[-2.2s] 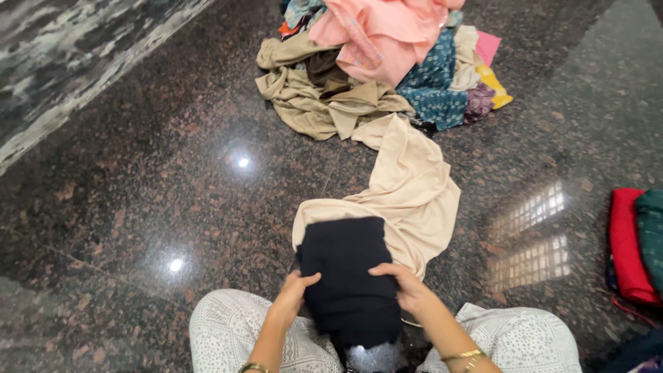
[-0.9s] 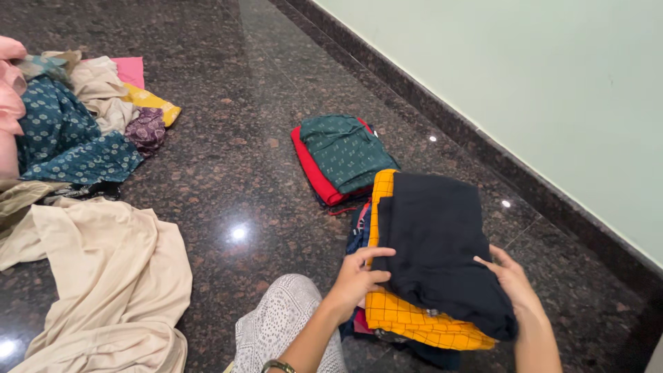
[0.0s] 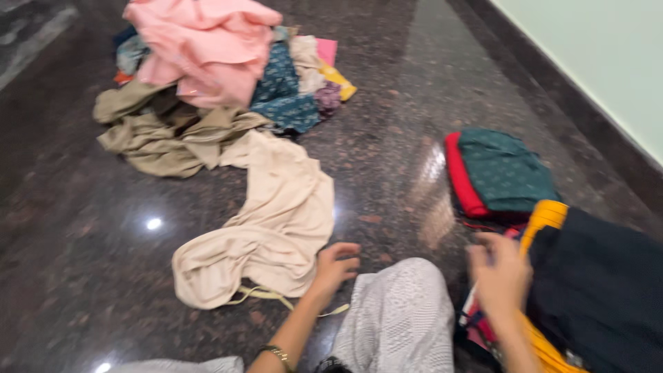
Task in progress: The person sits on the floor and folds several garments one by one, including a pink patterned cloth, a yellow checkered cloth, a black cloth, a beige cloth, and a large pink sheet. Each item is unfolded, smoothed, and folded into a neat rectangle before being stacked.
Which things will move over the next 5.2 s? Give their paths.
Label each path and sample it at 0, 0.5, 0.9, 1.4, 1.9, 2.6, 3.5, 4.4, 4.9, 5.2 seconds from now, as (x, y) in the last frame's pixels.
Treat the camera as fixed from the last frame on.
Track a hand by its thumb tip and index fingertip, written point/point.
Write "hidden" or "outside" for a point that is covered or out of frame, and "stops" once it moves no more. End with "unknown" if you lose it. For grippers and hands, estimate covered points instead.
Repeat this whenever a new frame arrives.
beige drawstring pants: (271, 220) (262, 219) (295, 238) (241, 37) outside (157, 9) (130, 4) (161, 69) outside outside
left hand: (356, 263)/(357, 249) (198, 303)/(198, 297) (235, 278)/(231, 271) outside outside unknown
right hand: (476, 252)/(484, 243) (284, 276)/(283, 264) (389, 232)/(379, 220) outside outside outside outside outside unknown

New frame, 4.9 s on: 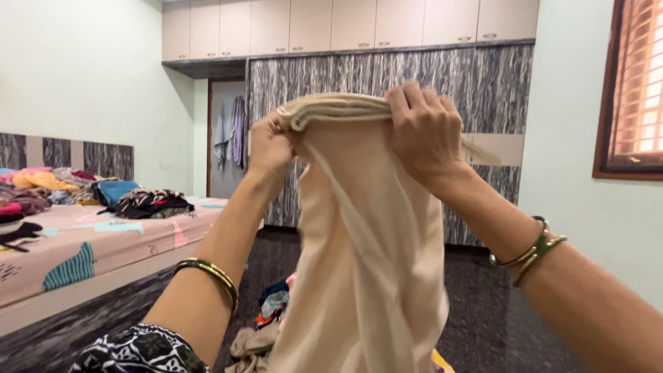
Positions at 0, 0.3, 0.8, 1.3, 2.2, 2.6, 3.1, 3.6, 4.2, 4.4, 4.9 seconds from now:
beige drawstring pants: (365, 238) (373, 246) (378, 270) (393, 277) outside outside (397, 370) outside outside outside outside
left hand: (301, 128)/(309, 118) (300, 141)/(309, 126) (297, 174)/(300, 183) (363, 330)/(338, 308) (332, 338)/(362, 346) (295, 327)/(317, 324) (344, 304)/(344, 293) (344, 329)/(348, 320) (302, 304)/(307, 299) (291, 283)/(292, 287) (275, 294)/(279, 297)
right hand: (393, 111)/(399, 118) (378, 119)/(394, 130) (375, 139)/(399, 133) (386, 130)/(410, 132) outside outside/(461, 365) (459, 319)/(455, 296) (459, 332)/(452, 329) (421, 305)/(416, 303) (419, 294)/(415, 290) (403, 296)/(405, 291)

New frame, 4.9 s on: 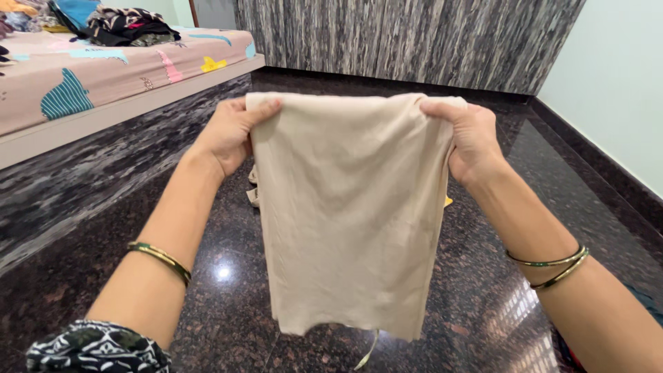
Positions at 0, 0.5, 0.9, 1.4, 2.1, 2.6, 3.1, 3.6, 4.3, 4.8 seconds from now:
beige drawstring pants: (352, 212) (300, 213) (201, 216) (263, 281) (309, 324) (369, 329) (368, 331) (367, 329) (361, 327) (348, 338)
left hand: (275, 103)/(280, 108) (235, 145)/(239, 141) (116, 148)/(110, 141) (301, 326)/(311, 316) (286, 335)/(283, 331) (326, 331)/(305, 336) (326, 321)/(325, 327) (314, 341)/(298, 336) (314, 329)/(318, 327) (314, 363)/(309, 338)
right hand: (427, 105)/(429, 102) (369, 153)/(365, 134) (246, 131)/(255, 122) (360, 256)/(364, 257) (381, 321)/(385, 320) (437, 331)/(450, 334) (434, 336)/(450, 334) (432, 329)/(445, 334) (359, 309)/(362, 294) (394, 346)/(400, 346)

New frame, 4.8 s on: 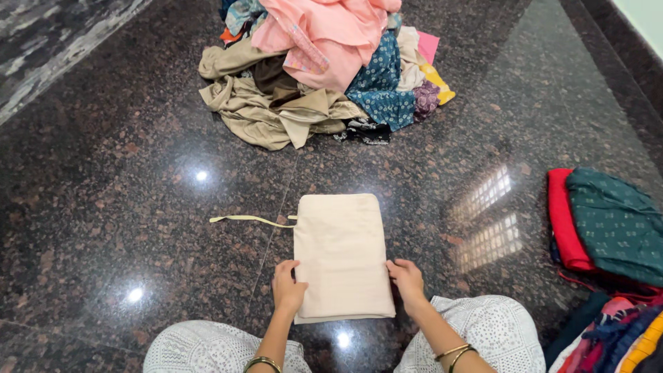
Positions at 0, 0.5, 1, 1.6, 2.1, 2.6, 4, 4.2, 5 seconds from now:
beige drawstring pants: (340, 257) (349, 264) (563, 296) outside outside outside outside outside outside
left hand: (305, 284)/(298, 261) (288, 274)/(312, 278) (464, 242)/(518, 257) outside outside outside outside outside (522, 292)/(523, 259)
right hand: (389, 263)/(394, 260) (373, 252)/(359, 253) (652, 325)/(622, 318) outside outside outside outside outside (650, 353)/outside

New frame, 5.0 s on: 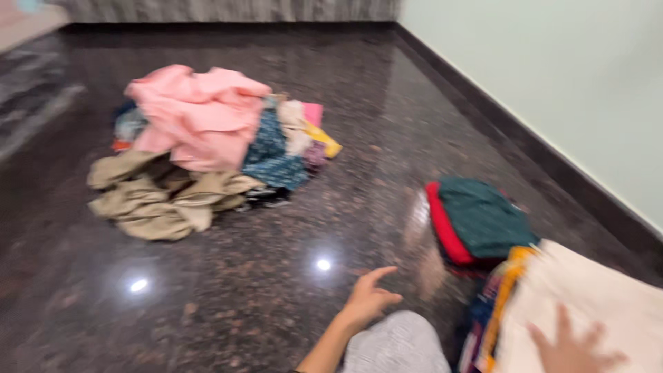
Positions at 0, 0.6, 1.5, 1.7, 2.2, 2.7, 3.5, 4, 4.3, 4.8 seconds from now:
large pink garment: (197, 116) (197, 116) (197, 116) (197, 116) (198, 137) (231, 228) (267, 325) (232, 322) (157, 302) (196, 338)
khaki trousers: (161, 197) (161, 197) (156, 203) (155, 206) (149, 207) stops
left hand: (398, 301)/(395, 270) (178, 311)/(151, 285) (187, 286)/(184, 262) (184, 279)/(184, 265) (183, 257)/(172, 250) (203, 277)/(205, 264) (196, 364)/(149, 323) (38, 265)/(6, 251) outside outside
right hand: (518, 317)/(552, 291) (285, 277)/(281, 254) (250, 209)/(247, 205) (250, 212)/(251, 207) (204, 210)/(205, 211) (248, 292)/(248, 291) (245, 309)/(230, 312) (276, 295)/(272, 286) (304, 216)/(302, 206) (368, 295)/(367, 288)

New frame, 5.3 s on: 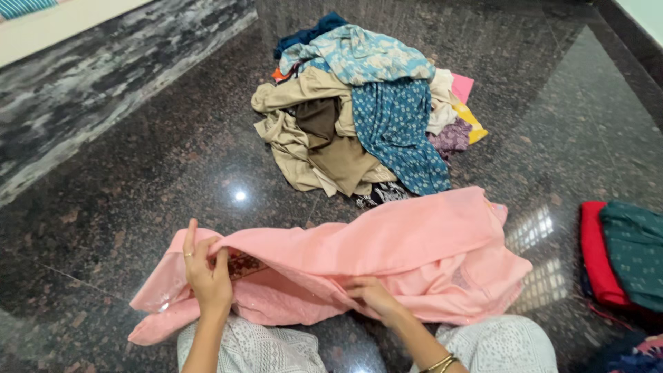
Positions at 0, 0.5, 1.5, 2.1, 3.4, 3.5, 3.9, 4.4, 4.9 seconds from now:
large pink garment: (347, 269) (344, 267) (357, 271) (360, 267) (350, 264) (351, 263) (367, 264) (384, 285) (390, 280)
left hand: (221, 247)/(219, 240) (239, 261)/(234, 244) (334, 263)/(337, 254) (331, 224)/(333, 217) (290, 223)/(290, 215) (288, 224)/(288, 215) (296, 225)/(295, 216) (342, 254)/(336, 252) (278, 268)/(280, 267)
right hand: (348, 295)/(341, 290) (345, 267)/(347, 268) (466, 233)/(461, 223) (435, 296)/(444, 281) (469, 278)/(468, 270) (475, 273)/(476, 265) (571, 242)/(572, 232) (582, 253)/(579, 252) outside/(655, 244)

